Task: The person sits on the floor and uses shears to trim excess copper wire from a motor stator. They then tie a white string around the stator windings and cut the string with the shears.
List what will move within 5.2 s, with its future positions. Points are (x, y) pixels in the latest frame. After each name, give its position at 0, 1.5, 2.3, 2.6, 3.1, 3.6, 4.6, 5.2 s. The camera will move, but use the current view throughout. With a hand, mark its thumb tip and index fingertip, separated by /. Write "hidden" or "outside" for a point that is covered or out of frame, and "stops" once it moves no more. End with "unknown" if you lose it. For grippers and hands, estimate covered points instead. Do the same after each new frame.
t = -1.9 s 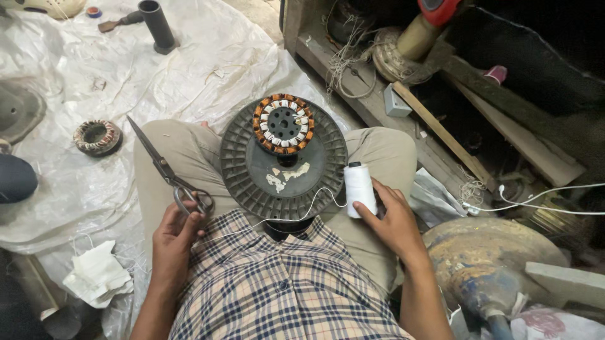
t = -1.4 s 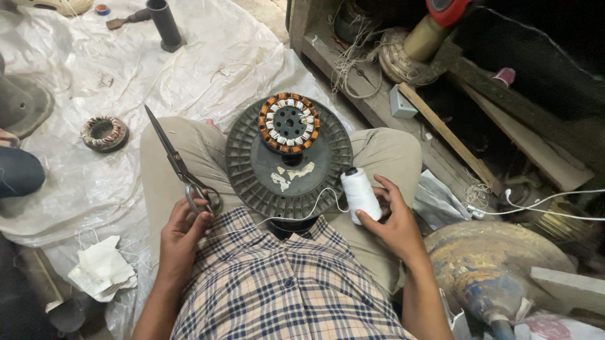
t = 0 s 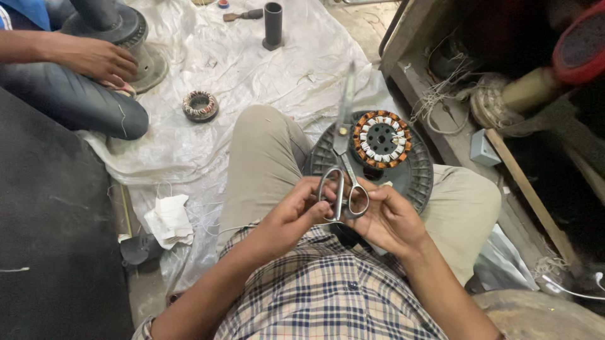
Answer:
large metal shears: (342, 151) (408, 274) (394, 254) (496, 231) (279, 166) (121, 69) hidden hidden
spool of white string: hidden (376, 226) (376, 226) (376, 226) (376, 226) (372, 214) (373, 218) (424, 168)
length of white string: hidden (222, 227) (241, 227) (236, 227) (256, 223) (276, 220) stops
left hand: (325, 207)/(333, 195) (337, 226)/(360, 210) (358, 232)/(363, 235) (347, 214)/(347, 202) (288, 162)/(299, 158) (136, 57)/(138, 59) (74, 17)/(74, 13) (378, 199)/(381, 184)
right hand: (371, 191)/(335, 179) (475, 307)/(417, 292) (445, 285)/(396, 279) (569, 312)/(460, 268) (296, 221)/(302, 159) (372, 244)/(387, 209) (370, 247)/(390, 211) (413, 200)/(450, 167)

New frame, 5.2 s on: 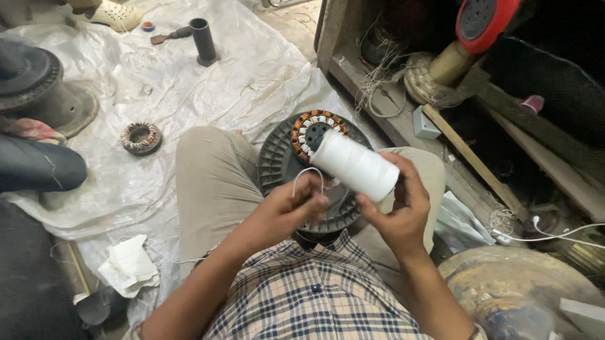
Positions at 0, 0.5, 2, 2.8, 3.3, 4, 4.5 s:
spool of white string: (355, 166) (330, 246) (128, 201) (132, 227) stops
length of white string: (238, 243) (238, 243) (238, 243) (251, 219) (256, 212) (265, 202) (279, 196)
left hand: (326, 203)/(328, 186) (286, 171)/(298, 179) (133, 216)/(109, 191) (250, 244)/(240, 232) (248, 228)/(238, 213) (282, 197)/(282, 193) (271, 209)/(273, 193)
right hand: (358, 196)/(385, 157) (353, 263)/(341, 216) (343, 196)/(343, 184) (339, 200)/(335, 194) (343, 197)/(345, 192) (326, 190)/(329, 185) (350, 185)/(352, 181)

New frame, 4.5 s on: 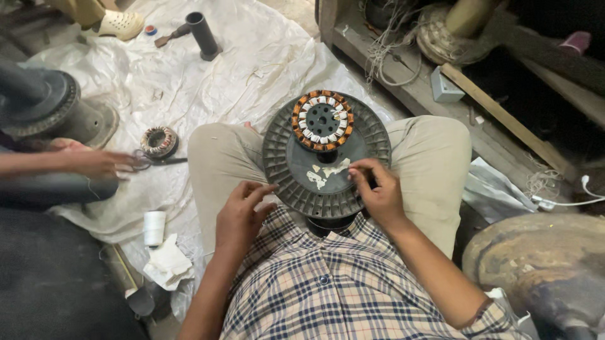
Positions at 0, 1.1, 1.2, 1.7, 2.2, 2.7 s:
length of white string: (277, 192) (323, 194) (322, 194) (323, 191) (322, 192) (321, 184)
left hand: (271, 206)/(272, 190) (328, 188)/(319, 172) (329, 189)/(317, 171) (327, 186)/(321, 162) (324, 184)/(326, 176) (316, 177)/(321, 173)

